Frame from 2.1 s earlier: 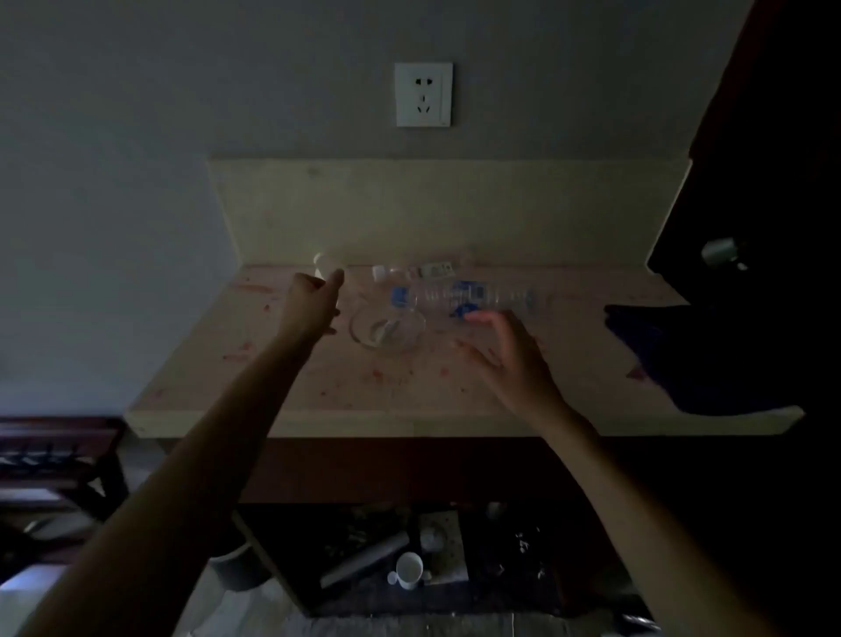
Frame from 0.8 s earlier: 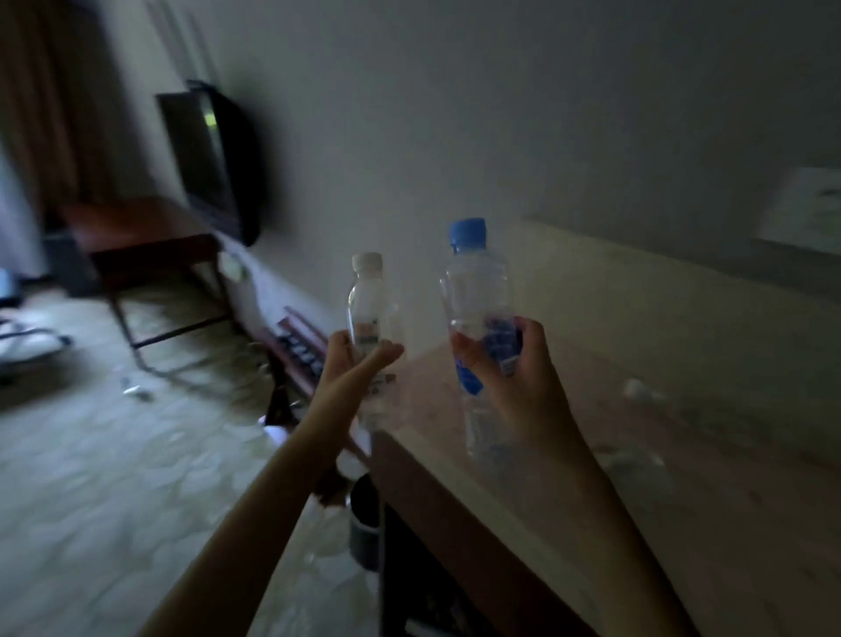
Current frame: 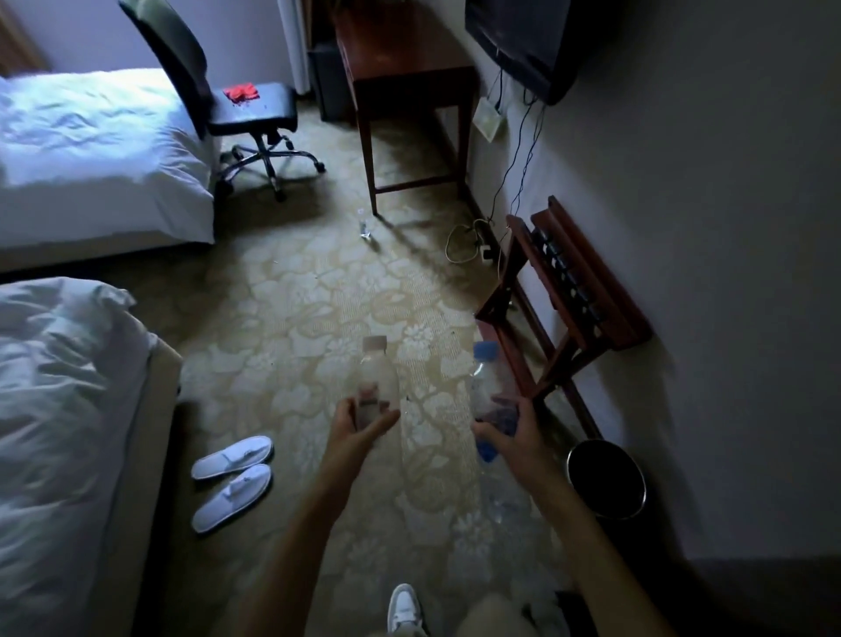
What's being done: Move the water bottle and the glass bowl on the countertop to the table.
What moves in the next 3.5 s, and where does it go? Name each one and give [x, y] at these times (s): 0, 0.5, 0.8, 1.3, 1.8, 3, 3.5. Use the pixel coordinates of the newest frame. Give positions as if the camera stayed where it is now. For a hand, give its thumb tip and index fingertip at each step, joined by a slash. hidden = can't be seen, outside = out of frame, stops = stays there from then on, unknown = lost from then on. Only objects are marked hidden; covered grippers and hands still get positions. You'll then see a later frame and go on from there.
clear plastic bottle with blue cap and label: [497, 427] [449, 228] [412, 172] [362, 84] [337, 32] [391, 31] [396, 40]
small clear bottle with white cap: [377, 394] [364, 225] [338, 170] [310, 79] [292, 32] [387, 38] [392, 49]
left hand: [396, 416]/[381, 403] [381, 216]/[364, 230] [351, 163]/[339, 181] [320, 73]/[311, 87] [299, 30]/[294, 38] [384, 45]/[390, 37] [384, 54]/[392, 53]
right hand: [473, 432]/[492, 405] [436, 227]/[447, 218] [401, 177]/[410, 169] [354, 88]/[365, 85] [330, 32]/[340, 36] [384, 36]/[400, 36] [384, 49]/[402, 49]

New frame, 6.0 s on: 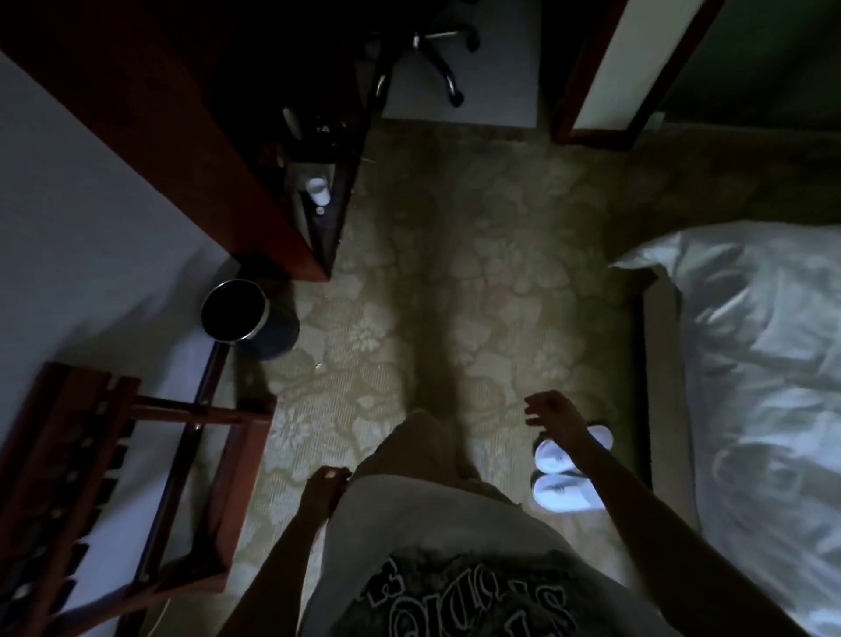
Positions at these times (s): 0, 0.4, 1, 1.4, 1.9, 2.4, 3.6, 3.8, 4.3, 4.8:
small clear bottle with white cap: hidden hidden outside outside outside outside outside [244, 53] [251, 370] outside
clear glass bowl: hidden hidden outside outside outside outside [339, 6] [370, 76] [401, 383] outside
right hand: [537, 410]/[530, 410] [539, 292]/[536, 300] outside outside outside outside outside [266, 15]/[231, 85] [274, 375]/[238, 414] outside

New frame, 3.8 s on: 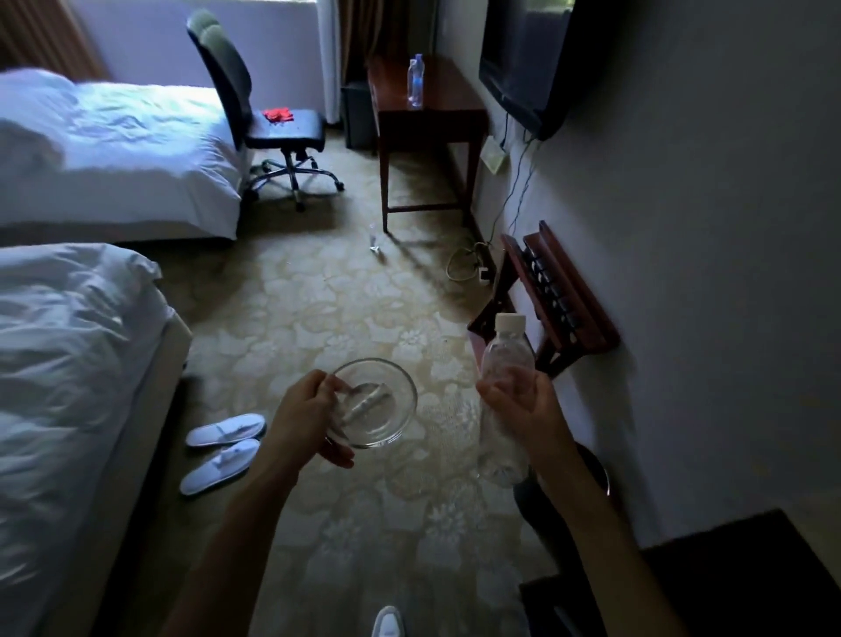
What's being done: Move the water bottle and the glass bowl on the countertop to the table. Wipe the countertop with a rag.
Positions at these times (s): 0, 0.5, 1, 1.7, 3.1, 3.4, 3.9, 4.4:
small clear bottle with white cap: [506, 398] [396, 250] [322, 157] [327, 103] [402, 85] stops
clear glass bowl: [369, 402] [316, 262] [262, 171] [288, 99] [391, 82] [394, 83] [396, 91] [396, 91]
left hand: [333, 378]/[352, 395] [291, 253]/[305, 261] [241, 164]/[252, 169] [276, 93]/[282, 99] [393, 75]/[393, 83] [401, 74]/[398, 87] [396, 80]/[394, 88] [351, 115]/[347, 113]
right hand: [473, 387]/[499, 370] [374, 237]/[393, 236] [306, 149]/[319, 151] [315, 93]/[329, 99] [393, 83]/[409, 85] [391, 83]/[405, 86] [384, 94]/[398, 95] [315, 129]/[314, 131]

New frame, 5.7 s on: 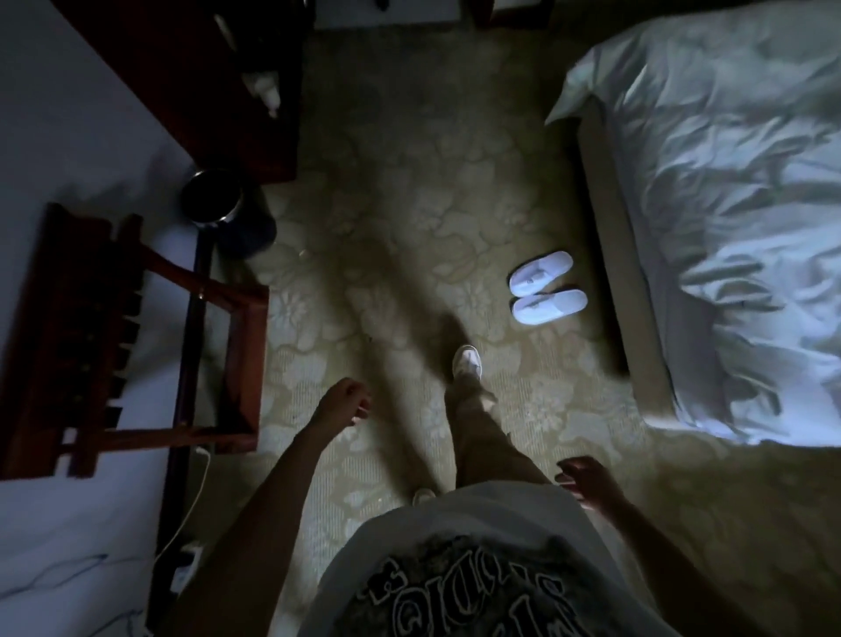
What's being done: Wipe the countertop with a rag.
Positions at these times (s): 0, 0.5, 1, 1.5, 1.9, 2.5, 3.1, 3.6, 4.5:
left hand: [365, 389]/[369, 399] [331, 265]/[332, 266] [294, 18]/[295, 21] outside outside outside outside outside outside
right hand: [563, 473]/[562, 475] [494, 171]/[487, 176] [443, 45]/[445, 55] outside outside outside outside outside outside

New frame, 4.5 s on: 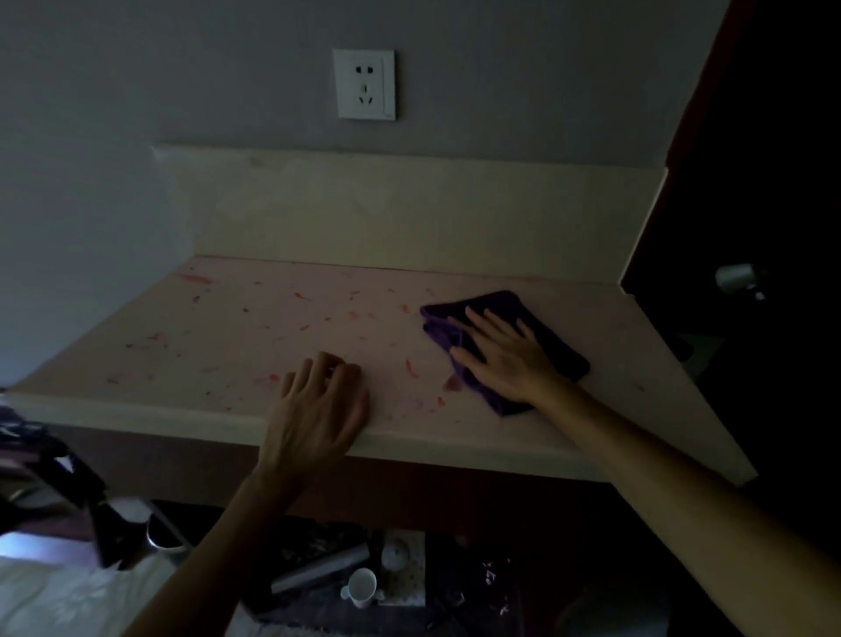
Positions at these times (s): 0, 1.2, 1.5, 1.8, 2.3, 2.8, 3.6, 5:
purple rag: [501, 349] [421, 405] [405, 383] [374, 295] [340, 399] [328, 291] [255, 382] [236, 285]
left hand: [362, 394]/[348, 384] [297, 398]/[296, 386] [248, 378]/[251, 363] [243, 377]/[246, 368] [213, 380]/[222, 368] [191, 381]/[205, 366] [111, 375]/[128, 363] [84, 361]/[105, 354]
right hand: [455, 347]/[454, 317] [370, 408]/[367, 366] [357, 374]/[355, 340] [335, 288]/[344, 273] [296, 401]/[291, 362] [294, 287]/[297, 270] [218, 373]/[224, 340] [203, 275]/[220, 260]

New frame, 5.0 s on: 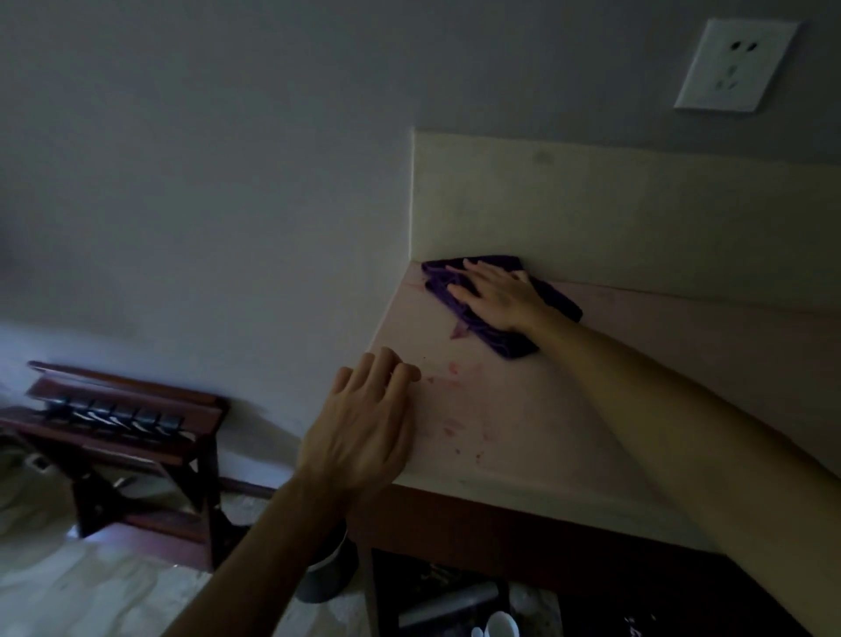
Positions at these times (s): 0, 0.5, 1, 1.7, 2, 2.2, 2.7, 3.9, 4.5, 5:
purple rag: [497, 303] [497, 463] [447, 321] [426, 427] [435, 429] [431, 359] [440, 298] outside outside [425, 317]
left hand: [411, 402]/[409, 389] [391, 396]/[390, 391] [367, 416]/[373, 397] [339, 367]/[341, 364] [373, 362]/[372, 357] [362, 383]/[366, 385] [487, 383]/[479, 384] [721, 427]/[697, 415] [569, 468]/[541, 407] [510, 474]/[496, 409]
right hand: [455, 289]/[455, 270] [423, 460]/[406, 398] [399, 306]/[396, 286] [355, 413]/[347, 368] [356, 408]/[358, 366] [373, 335]/[381, 305] [397, 283]/[405, 264] outside [805, 370]/[829, 350] [374, 306]/[387, 284]

